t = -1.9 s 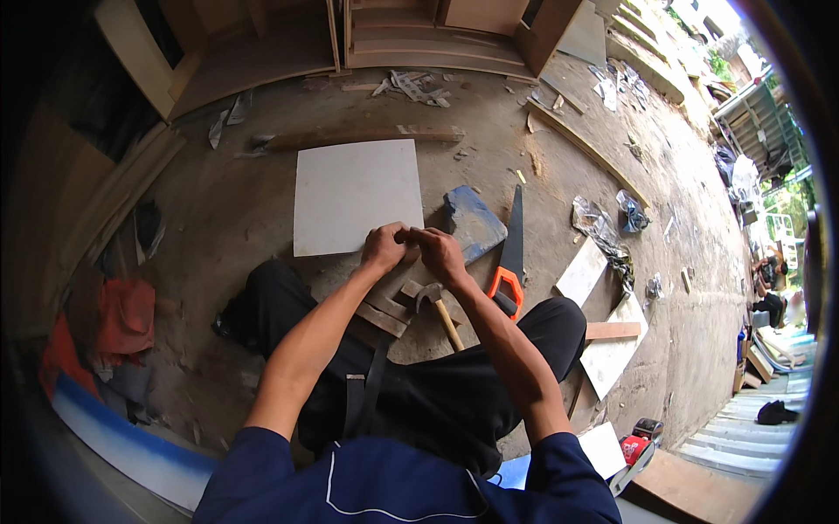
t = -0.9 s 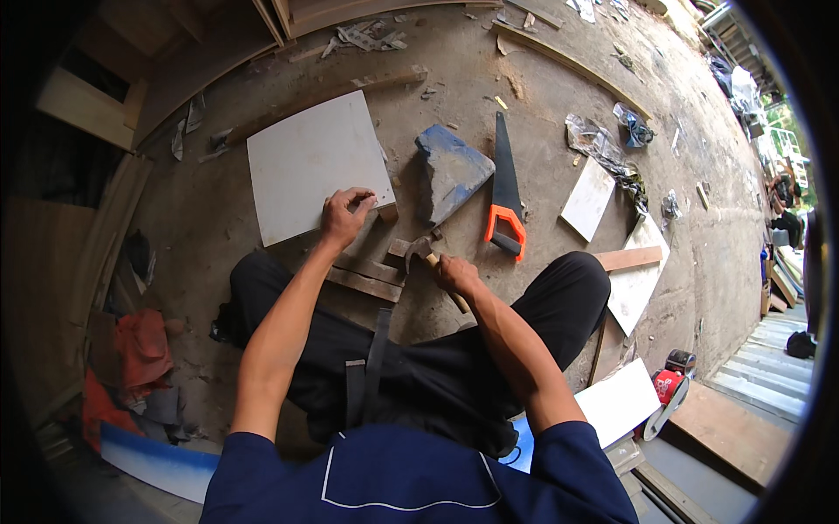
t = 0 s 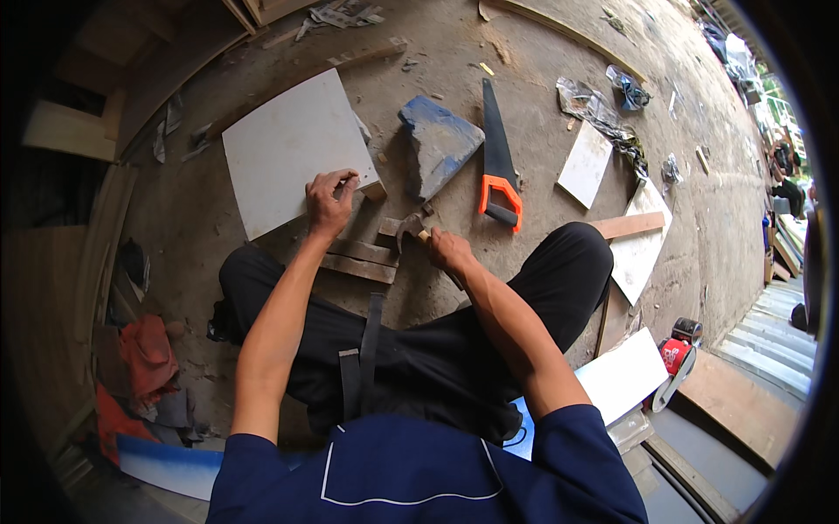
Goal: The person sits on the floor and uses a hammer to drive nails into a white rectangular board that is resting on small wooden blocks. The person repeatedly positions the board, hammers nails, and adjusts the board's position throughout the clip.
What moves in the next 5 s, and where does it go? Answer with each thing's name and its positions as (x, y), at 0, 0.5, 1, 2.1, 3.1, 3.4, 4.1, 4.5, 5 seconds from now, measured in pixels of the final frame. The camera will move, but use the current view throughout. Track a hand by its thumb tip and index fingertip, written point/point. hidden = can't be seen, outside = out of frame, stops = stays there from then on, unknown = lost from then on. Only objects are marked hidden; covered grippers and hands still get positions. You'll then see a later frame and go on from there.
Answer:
black plastic bag: (220, 321) (220, 321) hidden (240, 307) (233, 317) (228, 316) (240, 309) stops
left hand: (356, 179)/(355, 175) (365, 192)/(361, 187) (357, 190)/(353, 185) (262, 284)/(260, 289) (250, 329)/(254, 322) (236, 325)/(244, 312) (249, 317)/(250, 315) (240, 315)/(239, 310) (255, 313)/(251, 319)
right hand: (431, 245)/(437, 241) (431, 246)/(435, 238) (425, 250)/(428, 236) (458, 178)/(461, 174) (251, 324)/(246, 320) (261, 318)/(272, 308) (287, 295)/(286, 292) (283, 300)/(281, 295) (284, 302)/(282, 299)

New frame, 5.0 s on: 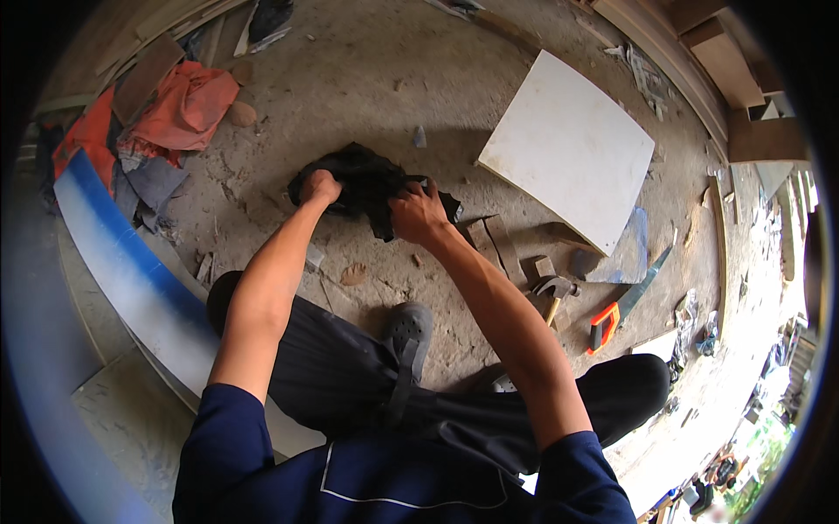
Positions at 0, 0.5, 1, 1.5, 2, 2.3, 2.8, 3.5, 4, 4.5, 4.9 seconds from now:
black plastic bag: (368, 187) (368, 187) (364, 187) (369, 193) (324, 181) stops
small metal nails: hidden hidden hidden (353, 182) (598, 178) (600, 189) (593, 199) stops
left hand: (341, 185)/(330, 184) (340, 180)/(331, 184) (333, 175)/(324, 178) (356, 178)/(356, 180) (593, 175)/(588, 168) (594, 166)/(592, 156) (596, 175)/(591, 166) (582, 158)/(578, 152) (567, 156)/(566, 157) (562, 161)/(561, 165) (557, 175)/(563, 180)
right hand: (397, 217)/(394, 209) (400, 219)/(399, 212) (395, 216)/(395, 210) (419, 211)/(414, 203) (556, 294)/(559, 300) (551, 310)/(552, 316) (587, 272)/(594, 270) (585, 199)/(585, 195) (584, 224)/(589, 214) (564, 232)/(560, 215) (571, 220)/(575, 212)

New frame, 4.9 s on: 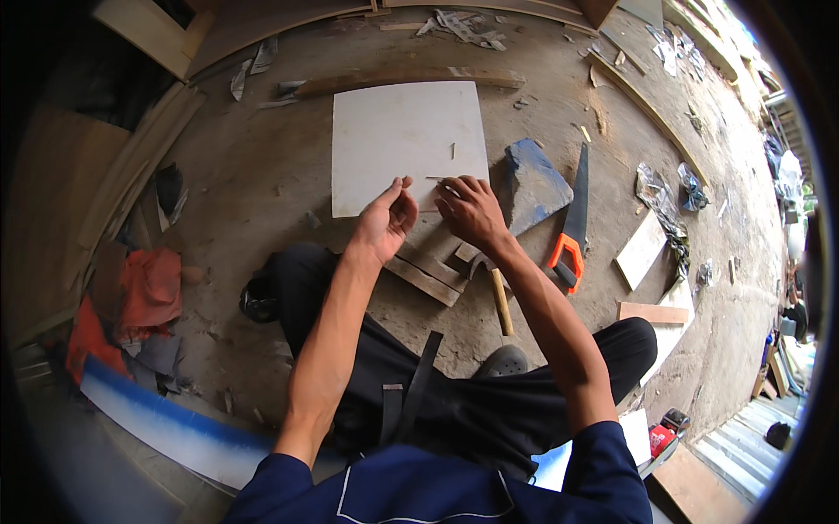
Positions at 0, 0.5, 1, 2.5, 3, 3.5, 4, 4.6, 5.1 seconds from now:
left hand: (396, 183)/(407, 182) (407, 196)/(420, 193) (412, 208)/(422, 204) (459, 203)/(460, 201) (467, 197)/(468, 192) (463, 201)/(461, 187) (467, 201)/(463, 194) stops
right hand: (442, 205)/(442, 196) (448, 199)/(446, 182) (451, 197)/(451, 189) (486, 291)/(499, 288) (484, 290)/(499, 284) (483, 289)/(498, 282) (484, 289)/(500, 283) (485, 291)/(501, 284) (486, 291)/(502, 277)

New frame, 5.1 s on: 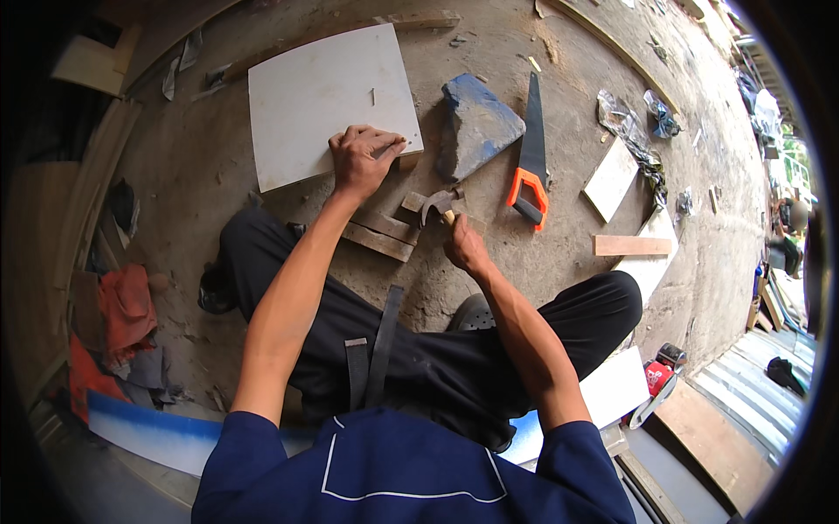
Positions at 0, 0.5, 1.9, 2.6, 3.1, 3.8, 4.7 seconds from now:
claw hammer with wooden handle: (448, 219) (488, 187) (441, 162) (435, 161) stops
right hand: (445, 240)/(459, 223) (470, 186)/(474, 196) (421, 174)/(437, 168) (420, 172)/(433, 165) (424, 175)/(437, 170) (422, 171)/(437, 162) (420, 168)/(436, 158)

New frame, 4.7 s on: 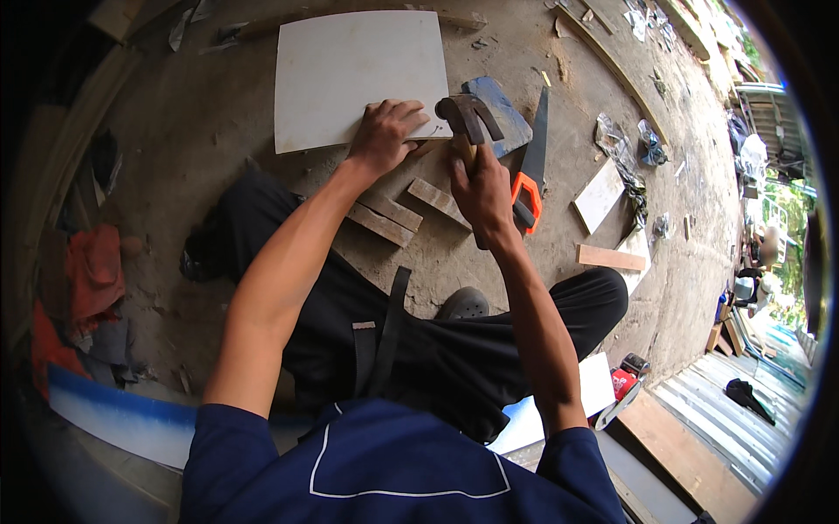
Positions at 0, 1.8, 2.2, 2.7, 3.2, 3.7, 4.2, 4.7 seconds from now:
claw hammer with wooden handle: (467, 148) (468, 134) (465, 140) (462, 158) (463, 148) (462, 149) (467, 150) (483, 137)
left hand: (414, 141)/(427, 120) (403, 132)/(427, 118) stops

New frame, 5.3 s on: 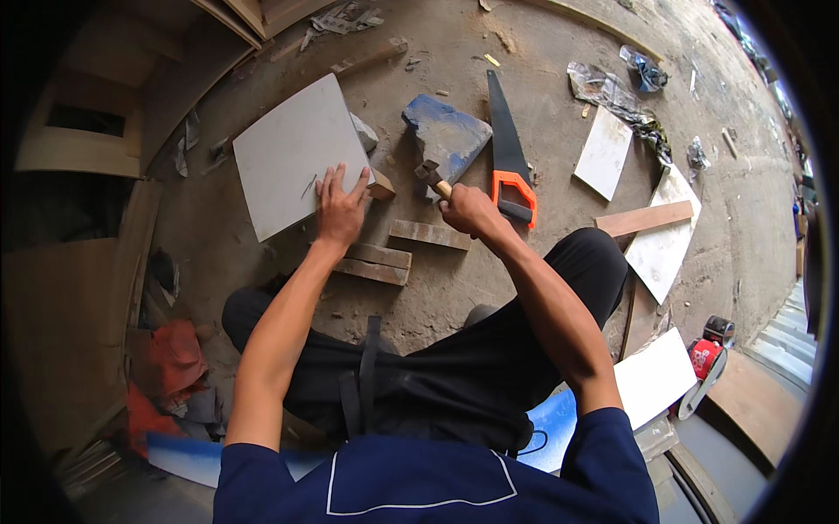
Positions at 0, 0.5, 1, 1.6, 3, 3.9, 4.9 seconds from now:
claw hammer with wooden handle: (443, 190) (435, 230) (453, 240) (442, 242) stops
left hand: (367, 194)/(367, 169) (328, 204)/(339, 212) (344, 179)/(347, 183) (339, 189)/(343, 191) (324, 198)/(336, 159) (312, 206)/(324, 153) (332, 218)/(286, 175)
right hand: (444, 205)/(457, 204) (438, 234)/(442, 233) (464, 246)/(464, 236) (390, 204)/(391, 171) (384, 194)/(380, 170) (377, 191)/(377, 168) (331, 209)/(312, 188)

